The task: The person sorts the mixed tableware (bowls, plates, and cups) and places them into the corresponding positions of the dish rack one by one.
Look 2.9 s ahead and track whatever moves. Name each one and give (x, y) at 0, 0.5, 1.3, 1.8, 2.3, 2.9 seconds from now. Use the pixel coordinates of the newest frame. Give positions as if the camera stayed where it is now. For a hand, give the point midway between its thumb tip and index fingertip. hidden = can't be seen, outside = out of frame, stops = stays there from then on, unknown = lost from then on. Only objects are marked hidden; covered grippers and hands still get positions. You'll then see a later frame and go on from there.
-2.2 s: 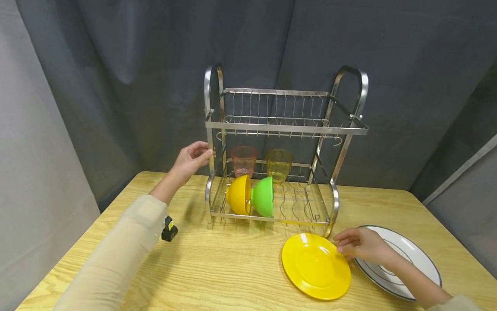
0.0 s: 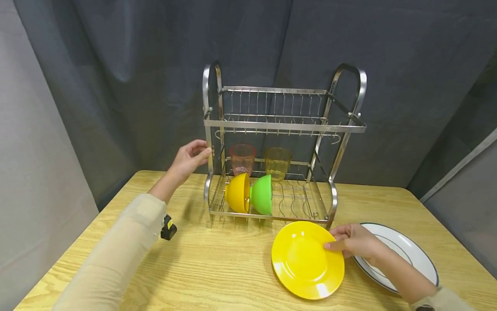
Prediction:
yellow plate: (308, 260) (309, 249) (307, 238) (307, 228) (301, 216) hidden
right hand: (329, 242) (332, 230) (331, 219) (333, 210) (330, 197) unknown

